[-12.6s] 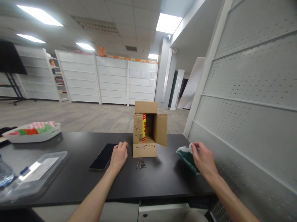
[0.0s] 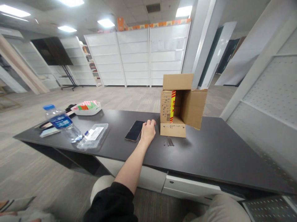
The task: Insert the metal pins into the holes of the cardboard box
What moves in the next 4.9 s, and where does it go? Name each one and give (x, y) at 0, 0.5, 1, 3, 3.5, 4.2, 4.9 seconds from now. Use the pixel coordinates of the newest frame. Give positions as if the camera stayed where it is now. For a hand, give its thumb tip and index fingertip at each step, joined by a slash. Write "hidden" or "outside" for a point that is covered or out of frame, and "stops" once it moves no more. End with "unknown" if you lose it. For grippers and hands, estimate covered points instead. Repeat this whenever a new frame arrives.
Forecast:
white tissue: hidden hidden (132, 155) (102, 143) stops

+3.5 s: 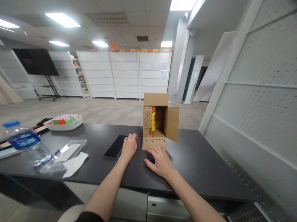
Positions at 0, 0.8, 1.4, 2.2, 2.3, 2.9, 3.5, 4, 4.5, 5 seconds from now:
right hand: (146, 160)/(146, 153) (146, 161)/(146, 157) (147, 160)/(146, 158) (149, 151)/(149, 155) (148, 150)/(148, 154) (152, 140)/(153, 139) (152, 143)/(150, 142) (152, 142)/(152, 142) (151, 143)/(149, 143) (154, 142)/(151, 142)

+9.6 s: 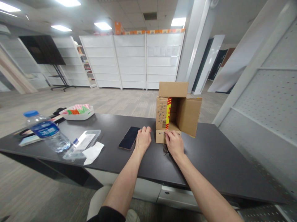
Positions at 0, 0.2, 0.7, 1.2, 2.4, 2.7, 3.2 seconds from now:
right hand: (168, 134)/(165, 133) (168, 134)/(165, 134) (168, 134)/(165, 134) (168, 135)/(165, 135) (164, 144)/(163, 145) stops

